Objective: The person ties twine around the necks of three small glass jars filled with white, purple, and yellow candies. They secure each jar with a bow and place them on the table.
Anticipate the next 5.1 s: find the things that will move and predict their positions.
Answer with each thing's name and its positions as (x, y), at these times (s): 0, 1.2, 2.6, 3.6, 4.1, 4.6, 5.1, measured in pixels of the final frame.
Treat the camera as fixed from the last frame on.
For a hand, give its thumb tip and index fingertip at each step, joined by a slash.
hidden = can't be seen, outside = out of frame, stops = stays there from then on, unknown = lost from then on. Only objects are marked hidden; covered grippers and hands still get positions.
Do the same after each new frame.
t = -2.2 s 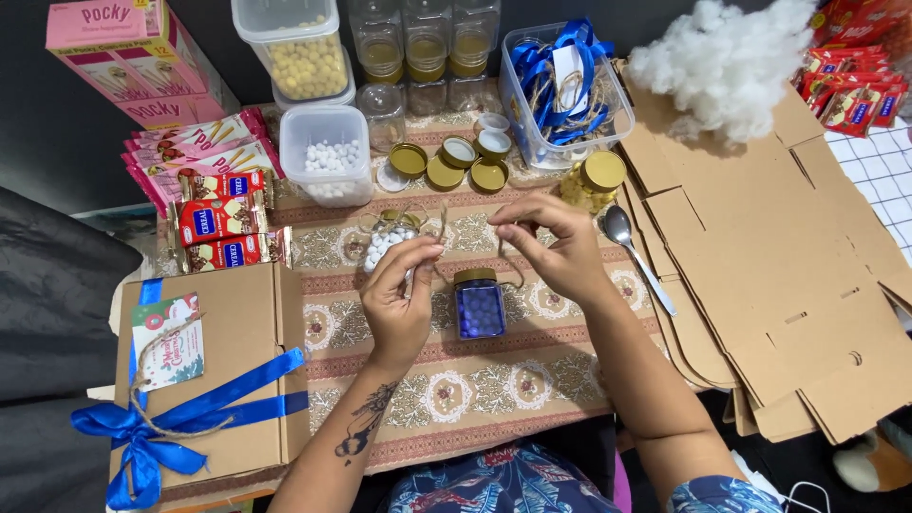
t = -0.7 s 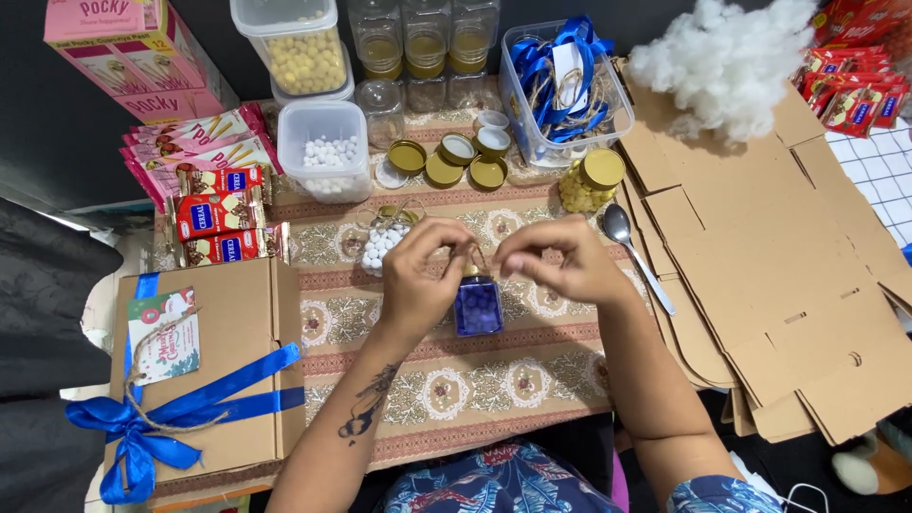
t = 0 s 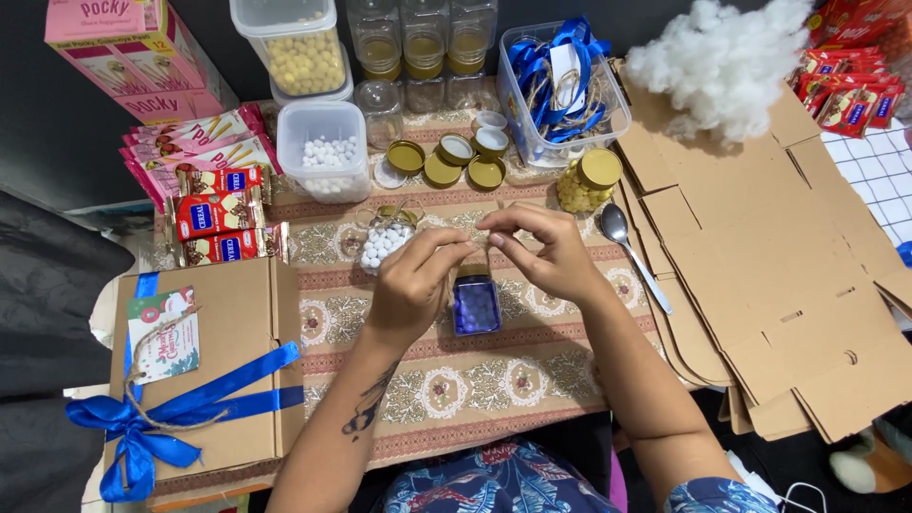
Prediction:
piece of jute twine: (479, 248) (474, 278) (472, 278) (468, 277) (468, 276) (470, 273) (467, 268)
left hand: (460, 248)/(467, 251) (411, 248)/(430, 223) (462, 283)/(454, 288) (456, 284)/(451, 289) (461, 286)/(453, 299) (470, 266)/(451, 296) (451, 255)/(457, 282)
right hand: (485, 237)/(476, 230) (512, 272)/(508, 261) (492, 273)/(489, 277) (476, 275)/(474, 273) (478, 276)/(474, 267) (480, 277)/(471, 267) (478, 273)/(465, 261)

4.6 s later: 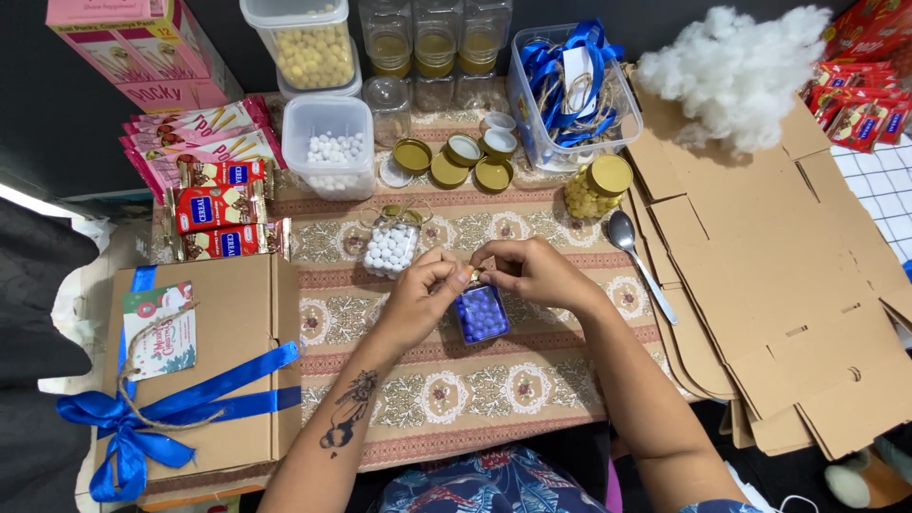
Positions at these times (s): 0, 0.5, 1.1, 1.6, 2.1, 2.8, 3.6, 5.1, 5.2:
jar of purple candies: (480, 308) (477, 307) (481, 303) (485, 311) (477, 312) (464, 312) (455, 303) stops
left hand: (475, 270)/(455, 299) (456, 257)/(461, 285) (468, 270)/(479, 268) (492, 291)/(483, 277) (478, 279)/(479, 283) (461, 276)/(464, 288) (457, 264)/(455, 260) (434, 275)/(448, 284) (421, 275)/(435, 281)
right hand: (485, 280)/(475, 270) (482, 277)/(470, 264) (495, 259)/(485, 241) (467, 282)/(457, 238) (476, 276)/(472, 268) (469, 271)/(471, 271) (471, 270)/(472, 269) (489, 274)/(490, 271) (497, 277)/(498, 277)

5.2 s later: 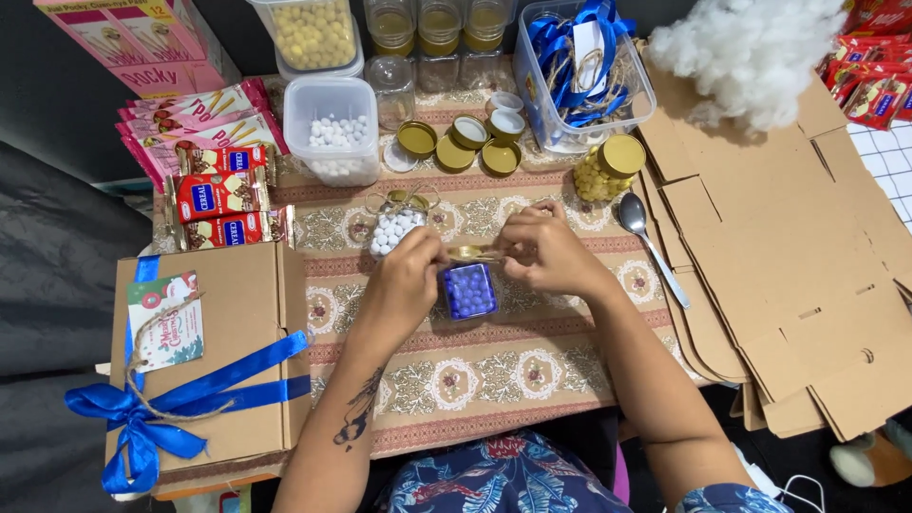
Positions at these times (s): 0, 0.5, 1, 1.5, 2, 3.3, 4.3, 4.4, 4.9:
jar of purple candies: (469, 285) (469, 285) (496, 281) (498, 281) (498, 282) (485, 286) (486, 284) (487, 283) (476, 256)
piece of jute twine: (472, 256) (468, 255) (492, 257) (499, 256) (493, 255) (493, 248) (497, 242) (497, 242) (480, 212)
left hand: (429, 263)/(443, 269) (435, 270)/(441, 270) (462, 277)/(459, 273) (459, 287)/(454, 285) (453, 284)/(460, 279) (457, 246)/(450, 256) (468, 258)/(458, 218) (468, 259)/(458, 222) (407, 259)/(416, 207)
right hand: (507, 264)/(507, 264) (494, 264)/(492, 253) (499, 266)/(491, 234) (517, 251)/(509, 241) (525, 251)/(515, 251) (510, 255)/(505, 257) (508, 261)/(490, 234) (502, 277)/(493, 228) (483, 296)/(492, 201)

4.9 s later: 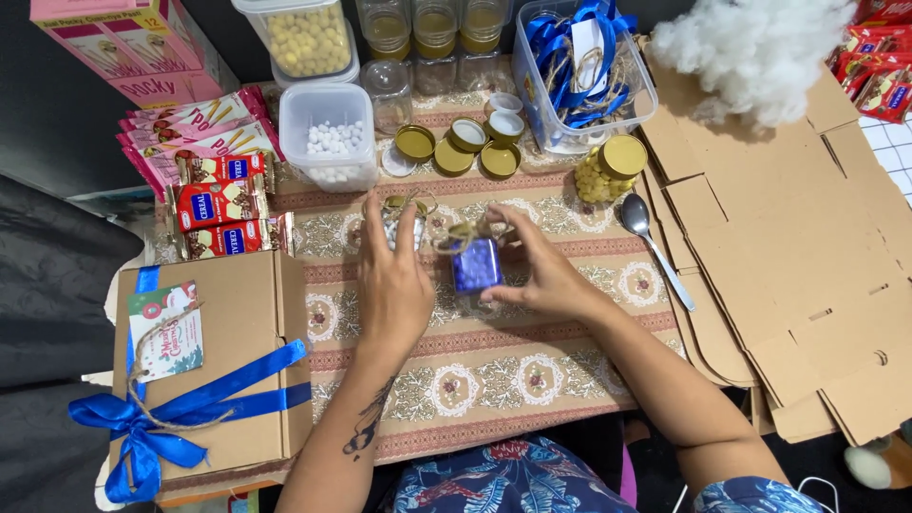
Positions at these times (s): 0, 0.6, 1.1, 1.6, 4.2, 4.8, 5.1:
jar of purple candies: (475, 261) (463, 245) (437, 232) (431, 233) (431, 242) stops
jar of yellow candies: (608, 171) (608, 171) (575, 193) (564, 207) stops
jar of white candies: (400, 227) (374, 236) stops
piece of jute twine: hidden hidden hidden hidden hidden (620, 49) (600, 74)
bunch of jute twine strands: (587, 74) (587, 74) (587, 74) (587, 76) hidden (617, 75) (598, 92)
left hand: (405, 265)/(413, 213) (451, 261)/(477, 223) (454, 274)/(465, 248) (439, 277)/(464, 233) (500, 260)/(504, 229) (619, 29)/(615, 25) (600, 41)/(600, 41)
right hand: (483, 301)/(490, 205) (500, 243)/(510, 191) (577, 202)/(583, 175) (595, 61)/(587, 60) unknown

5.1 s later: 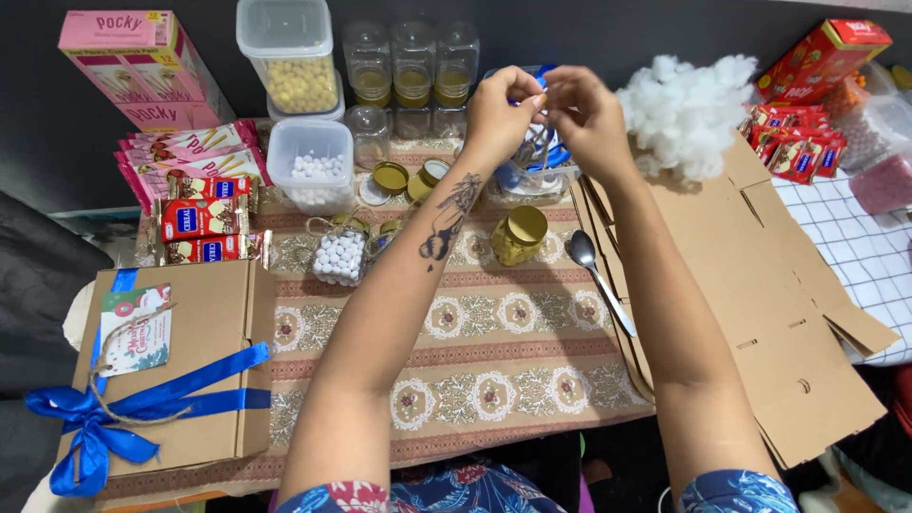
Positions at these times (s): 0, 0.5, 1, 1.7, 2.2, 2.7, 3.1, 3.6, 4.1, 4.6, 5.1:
jar of yellow candies: (519, 235) (519, 235) (519, 235) (452, 309) (444, 308) (442, 294) (450, 297) (448, 292) (452, 295) (462, 307) (453, 316)
piece of jute twine: (542, 121) (432, 18) (426, 278) (412, 344) (415, 349) (418, 344) (420, 345) (420, 344) (421, 329) (427, 297) (419, 292)
bunch of jute twine strands: (540, 135) (570, 120) stops
left hand: (540, 96)/(540, 95) (399, 40)/(400, 27) (426, 240)/(454, 234) (409, 296)/(425, 274) (405, 304)/(429, 286) (404, 303)/(423, 279) (408, 309)/(432, 277) (403, 308)/(425, 279) (405, 310)/(429, 277) (413, 307)/(397, 319) (389, 280)/(393, 302)
right hand: (552, 112)/(546, 89) (575, 131)/(563, 126) (523, 218)/(511, 182) (463, 340)/(431, 252) (449, 329)/(461, 284) (463, 304)/(469, 290) (443, 322)/(461, 268) (452, 308)/(474, 282) (451, 318)/(460, 271) (453, 290)/(473, 292) (444, 302)/(471, 312)

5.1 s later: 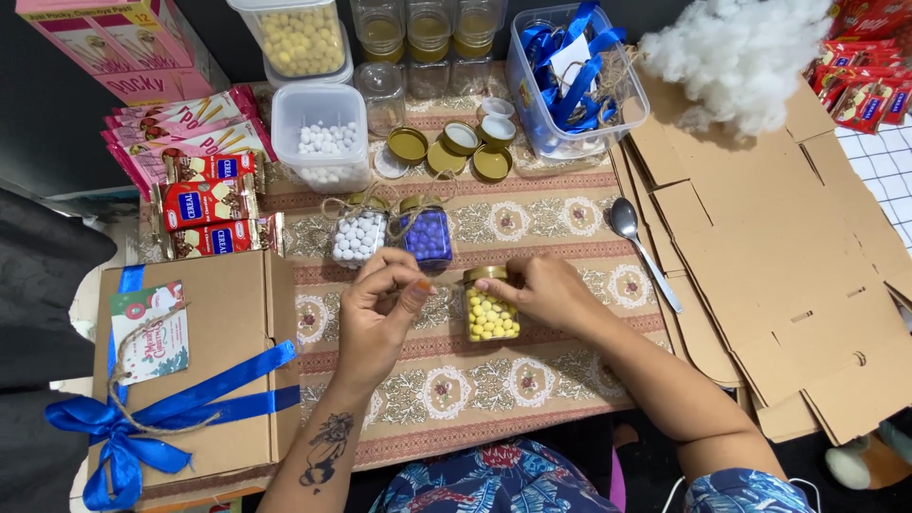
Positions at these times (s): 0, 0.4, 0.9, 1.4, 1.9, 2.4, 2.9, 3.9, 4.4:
piece of jute twine: (453, 281) (486, 286) (512, 277) (500, 255) (495, 246) (496, 264) (494, 258) (487, 287) (489, 281)
left hand: (424, 275)/(428, 297) (412, 264)/(420, 298) (474, 254)/(483, 244) (509, 257)/(499, 235) (487, 246)/(488, 245) (493, 255)/(482, 245) (481, 249)/(494, 247) (434, 313)/(437, 321) (457, 282)/(433, 265)
right hand: (478, 288)/(506, 296) (535, 270)/(534, 272) (549, 245)/(546, 239) (506, 240)/(498, 229) (506, 232)/(491, 215) (511, 292)/(513, 291) (500, 228)/(462, 209) (564, 266)/(569, 281) (530, 263)/(527, 253)

